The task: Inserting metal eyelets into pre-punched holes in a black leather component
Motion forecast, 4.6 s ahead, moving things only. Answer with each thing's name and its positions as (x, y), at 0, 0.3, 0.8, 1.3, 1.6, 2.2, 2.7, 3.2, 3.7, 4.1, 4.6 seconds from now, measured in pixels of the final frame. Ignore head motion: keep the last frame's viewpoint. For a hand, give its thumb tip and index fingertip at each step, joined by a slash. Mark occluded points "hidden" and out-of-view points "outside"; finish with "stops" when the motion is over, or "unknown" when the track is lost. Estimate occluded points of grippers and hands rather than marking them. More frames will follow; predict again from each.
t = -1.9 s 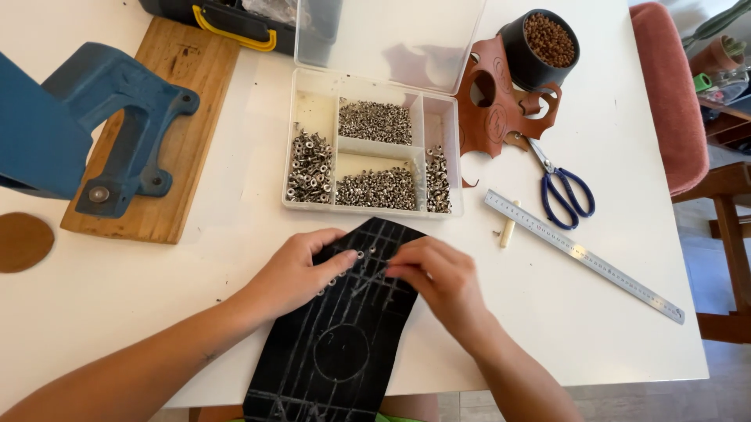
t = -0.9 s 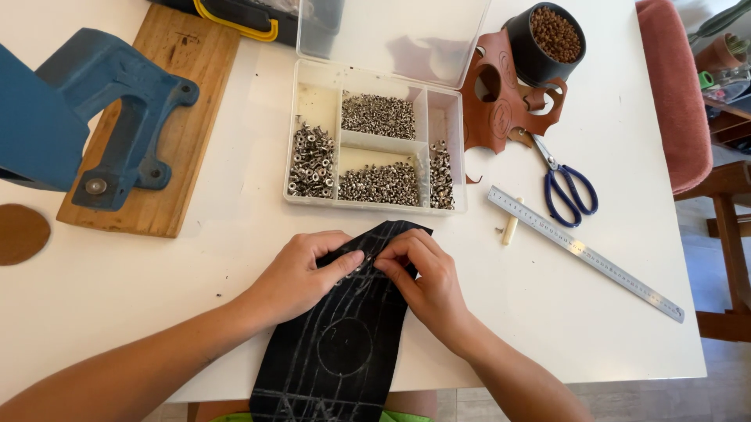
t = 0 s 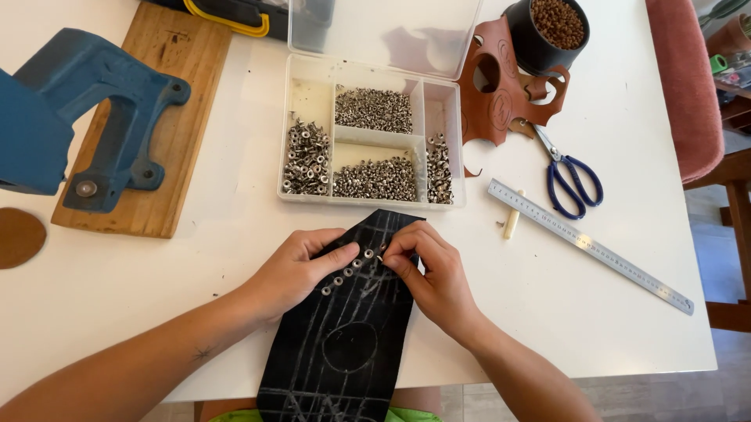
black leather piece: (345, 322) (344, 324) (346, 324) (331, 325) (327, 319) (372, 310) (373, 317) (380, 320) (352, 295) (355, 300) (358, 309)
silver eyelet: (380, 258) (374, 257) hidden hidden hidden (369, 237) (364, 228) (358, 220) (352, 211) (369, 218) (381, 232)
silver eyelet: hidden hidden hidden hidden (414, 237) (389, 253) (377, 260) (363, 241) (350, 223) (366, 229) (377, 241)
silver eyelet: hidden hidden hidden hidden hidden hidden hidden hidden hidden (477, 228) (378, 257)
left hand: (365, 250)/(370, 274) (359, 250)/(364, 267) (350, 259)/(359, 256) (346, 252)/(346, 243) (331, 233)/(337, 223) (359, 254)/(362, 238) (363, 263)/(372, 244) (361, 269)/(373, 253) (339, 249)/(332, 204) (347, 251)/(354, 225) (354, 243)/(374, 236)
right hand: (385, 252)/(389, 257) (378, 255)/(387, 255) (430, 226)/(446, 227) (410, 254)/(409, 253) (431, 227)/(428, 220) (391, 258)/(399, 251) (375, 261)/(385, 256) (407, 255)/(437, 237) (502, 232)/(501, 224) (482, 231)/(483, 230) (381, 260)/(383, 257)

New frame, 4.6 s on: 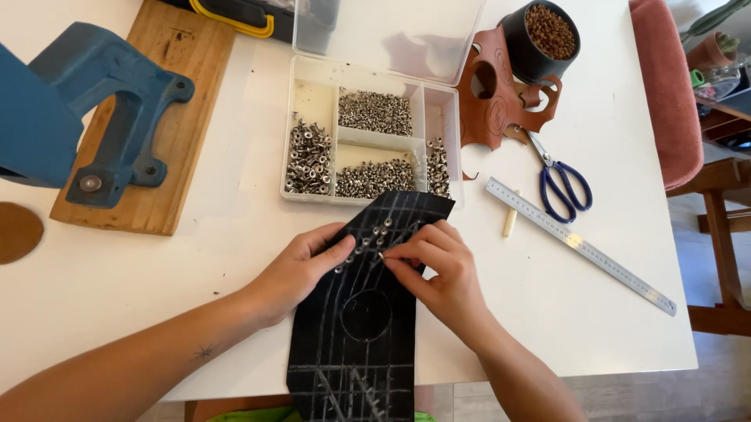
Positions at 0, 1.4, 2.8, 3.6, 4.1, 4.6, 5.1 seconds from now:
black leather piece: (361, 307) (367, 315) (329, 333) (344, 306) (382, 314) (410, 311) (397, 311)
silver eyelet: (384, 231) hidden (281, 287) (262, 319) (308, 320) (339, 309) (326, 309)
silver eyelet: (380, 240) hidden hidden (274, 318) (319, 320) (350, 309) (336, 310)
silver eyelet: (381, 256) (376, 254) hidden (285, 316) (329, 320) (359, 310) (346, 310)
small bunch of silver eyelets: hidden hidden hidden hidden (359, 217) (369, 230) (371, 228)
left hand: (358, 242)/(376, 236) (355, 247)/(374, 251) (283, 293)/(283, 270) (237, 355)/(172, 284) (302, 315)/(273, 244) (330, 284)/(330, 254) (323, 276)/(324, 268)
right hand: (383, 258)/(386, 255) (380, 256)/(398, 254) (315, 190)/(311, 164) (328, 156)/(322, 159) (368, 220)/(364, 224) (380, 235)/(375, 232) (381, 252)/(382, 249)

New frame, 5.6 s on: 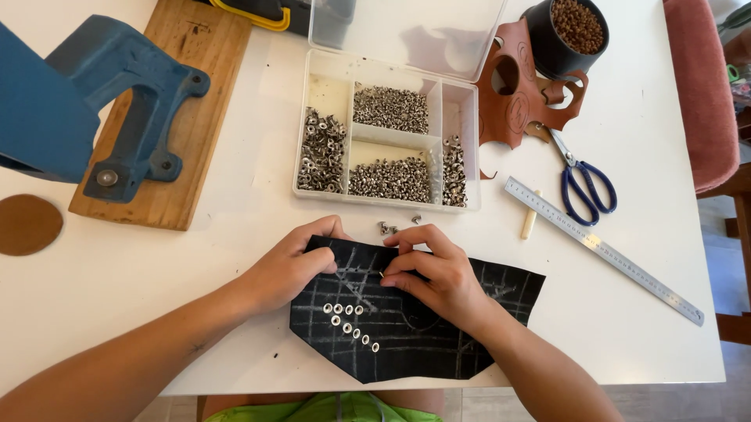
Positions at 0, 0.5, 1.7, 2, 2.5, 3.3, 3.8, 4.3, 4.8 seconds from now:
black leather piece: (411, 314) (408, 319) (407, 319) (403, 325) (397, 325) (406, 333) (403, 325) (404, 322) (410, 325)
silver eyelet: (338, 308) (332, 313) (328, 314) (325, 324) (317, 316) (322, 321) (326, 322) (326, 321) (332, 322)
silver eyelet: (349, 309) (342, 313) (339, 315) (335, 325) (327, 317) (333, 321) (337, 322) (338, 321) (344, 322)
silver eyelet: (358, 309) (352, 314) (348, 316) (346, 324) (338, 317) (343, 322) (347, 322) (347, 321) (354, 322)
silver eyelet: (383, 275) (378, 283) (369, 278) (363, 285) (357, 280) (361, 282) (364, 284) (365, 283) hidden
left hand: (336, 267)/(340, 264) (332, 274)/(333, 269) (324, 276)/(353, 237) (346, 293)/(344, 263) (340, 279)/(352, 259) (354, 296)/(369, 282) (347, 290)/(358, 265) (341, 284)/(357, 258) (352, 288)/(364, 267)
right hand: (381, 276)/(388, 271) (375, 288)/(383, 278) (420, 234)/(416, 233) (397, 237)/(400, 232) (371, 287)/(380, 285) (376, 293)/(377, 260) (404, 225)/(398, 222) (384, 262)/(396, 261) (358, 290)/(372, 284)

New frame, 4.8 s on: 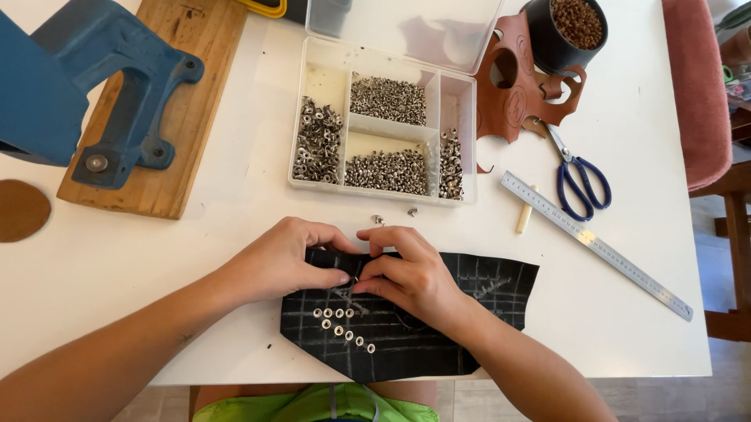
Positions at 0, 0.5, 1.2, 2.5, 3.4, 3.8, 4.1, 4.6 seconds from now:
black leather piece: (405, 316) (405, 320) (409, 316) (414, 311) (414, 314) (411, 309) (412, 307) (421, 307)
silver eyelet: (327, 313) (327, 317) (335, 317) (339, 300) (336, 301) (335, 305) (336, 300) (345, 294)
silver eyelet: (339, 313) (339, 317) (346, 317) (350, 301) (347, 302) (346, 307) (347, 301) (356, 297)
silver eyelet: (350, 313) (348, 316) (356, 317) (359, 302) (357, 304) (356, 307) (357, 301) (366, 297)
silver eyelet: (354, 280) (352, 284) (360, 278) hidden hidden (360, 269) (363, 265) hidden
silver eyelet: hidden hidden (407, 218) (357, 267) (352, 268) (347, 269) (351, 264) hidden
left hand: (347, 279)/(360, 258) (347, 286)/(361, 268) (336, 291)/(351, 255) (344, 270)/(353, 251) (346, 275)/(356, 259) (331, 277)/(335, 250) (327, 273)/(331, 253) (341, 267)/(348, 255)
right hand: (353, 281)/(367, 276) (355, 284)/(372, 270) (413, 215)/(411, 214) (358, 265)/(367, 264) (357, 268)/(373, 254) (390, 217)/(388, 216) (391, 216)/(388, 220) (358, 261)/(374, 261)

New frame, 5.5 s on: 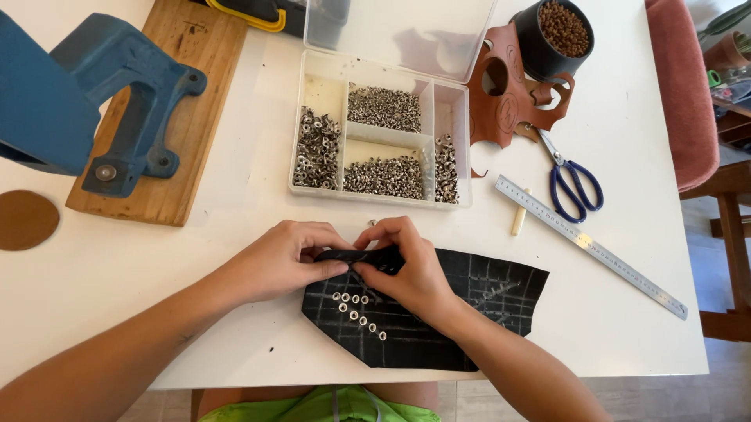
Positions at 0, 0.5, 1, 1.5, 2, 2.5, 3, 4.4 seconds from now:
silver eyelet: (345, 297) (342, 308) (345, 296) (344, 295) (345, 296) (340, 321) (342, 303) (348, 293)
silver eyelet: (356, 299) (353, 309) (356, 297) (355, 297) (356, 298) (351, 320) (352, 304) (358, 294)
silver eyelet: (365, 299) (363, 309) (365, 298) (364, 298) (365, 298) (361, 318) (363, 304) (367, 295)
silver eyelet: (352, 265) (344, 271) hidden hidden hidden (341, 283) (347, 266) hidden
silver eyelet: hidden hidden (352, 266) (348, 264) (354, 260) (332, 283) (337, 266) hidden
silver eyelet: hidden hidden hidden hidden hidden hidden (390, 226) (354, 265)
left hand: (345, 266)/(355, 257) (329, 272)/(334, 262) (340, 250)/(345, 240) (342, 254)/(345, 248) (348, 259)/(356, 251) (339, 301)/(350, 263) (333, 279)/(340, 253) (348, 248)/(356, 254)
right hand: (355, 269)/(374, 238) (372, 222)/(371, 221) (352, 271)/(360, 265) (352, 268)/(356, 264) (349, 267)/(383, 259) (388, 230)/(386, 219) (392, 225)/(390, 228) (358, 270)/(382, 237)

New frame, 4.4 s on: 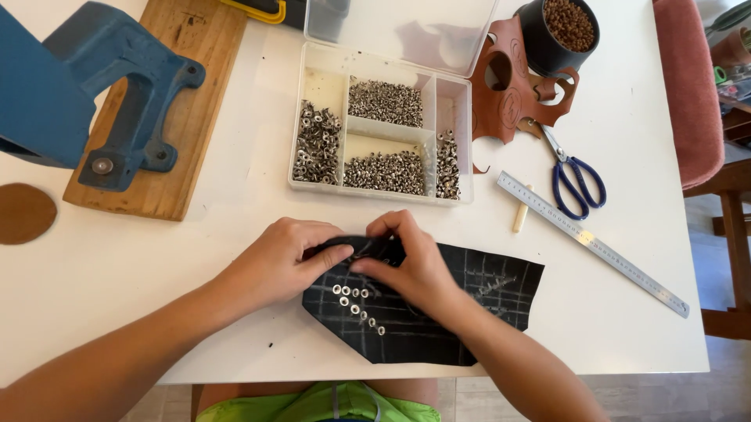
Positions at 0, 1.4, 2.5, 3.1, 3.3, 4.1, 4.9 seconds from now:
silver eyelet: (346, 291) (342, 283) (341, 300) (332, 310) (332, 311) (327, 293) (329, 289)
silver eyelet: (356, 292) (353, 286) (349, 300) (343, 311) (344, 312) (337, 294) (341, 290)
silver eyelet: (365, 293) (362, 287) (358, 298) (353, 311) (354, 312) (347, 295) (350, 291)
silver eyelet: hidden hidden hidden (358, 274) (358, 275) (355, 259) (358, 253)
silver eyelet: hidden hidden hidden (347, 273) (347, 274) (344, 258) (346, 251)
silver eyelet: hidden hidden hidden (338, 274) (337, 275) (335, 258) (336, 251)
silver eyelet: hidden hidden hidden (329, 274) (328, 275) (325, 256) (327, 250)
silver eyelet: (352, 263) (346, 256) (349, 273) (335, 283) (335, 284) (331, 267) (334, 261)
silver eyelet: hidden (372, 266) (354, 281) (345, 292) (346, 294) (341, 276) hidden
silver eyelet: (377, 223) (377, 223) (377, 223) (377, 223) (380, 224) (393, 225) (363, 280)
left hand: (346, 245)/(354, 252) (340, 268)/(346, 245) (343, 281)/(347, 264) (323, 301)/(351, 267) (324, 301)/(353, 262) (325, 281)/(350, 248) (340, 279)/(352, 248)
right hand: (356, 268)/(380, 234) (378, 271)/(373, 263) (357, 284)/(371, 273) (390, 232)/(385, 219) (377, 230)/(374, 225) (395, 228)/(394, 226) (366, 283)/(380, 276)

